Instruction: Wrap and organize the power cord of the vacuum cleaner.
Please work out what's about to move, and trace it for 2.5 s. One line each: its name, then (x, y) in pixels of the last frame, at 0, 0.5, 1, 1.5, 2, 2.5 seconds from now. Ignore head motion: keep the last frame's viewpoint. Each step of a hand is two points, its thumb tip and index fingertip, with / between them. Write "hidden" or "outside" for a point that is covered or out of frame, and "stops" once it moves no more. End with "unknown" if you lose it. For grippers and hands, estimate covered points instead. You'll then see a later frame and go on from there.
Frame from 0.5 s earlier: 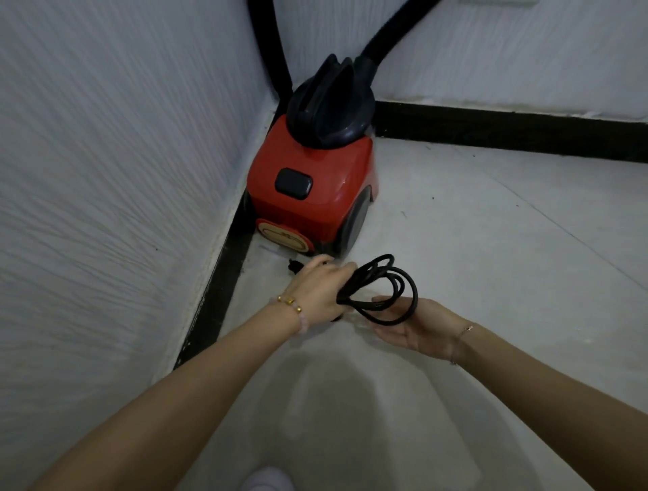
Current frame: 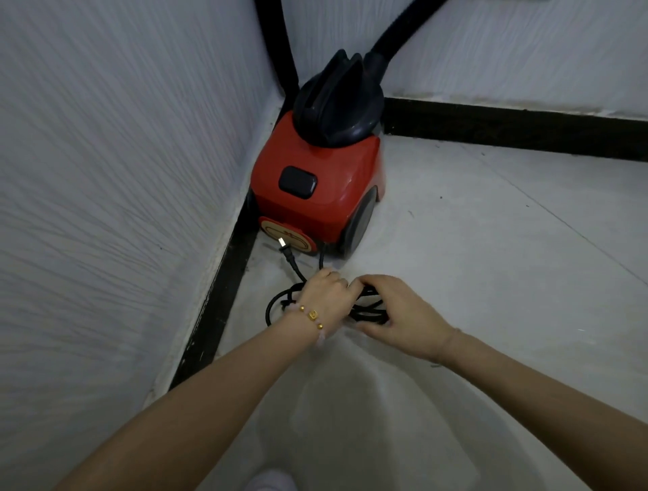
coiled black power cord: (344, 305) (323, 312) (318, 301) (309, 300) (309, 282) (307, 281)
left hand: (344, 299)/(357, 273) (306, 325)/(319, 288) (294, 292)/(320, 276) (277, 314)/(288, 293) (271, 295)/(287, 273) (292, 292)/(289, 275)
right hand: (355, 317)/(355, 281) (353, 297)/(351, 293) (330, 326)/(343, 285) (337, 320)/(336, 281) (330, 314)/(339, 268) (332, 299)/(335, 264)

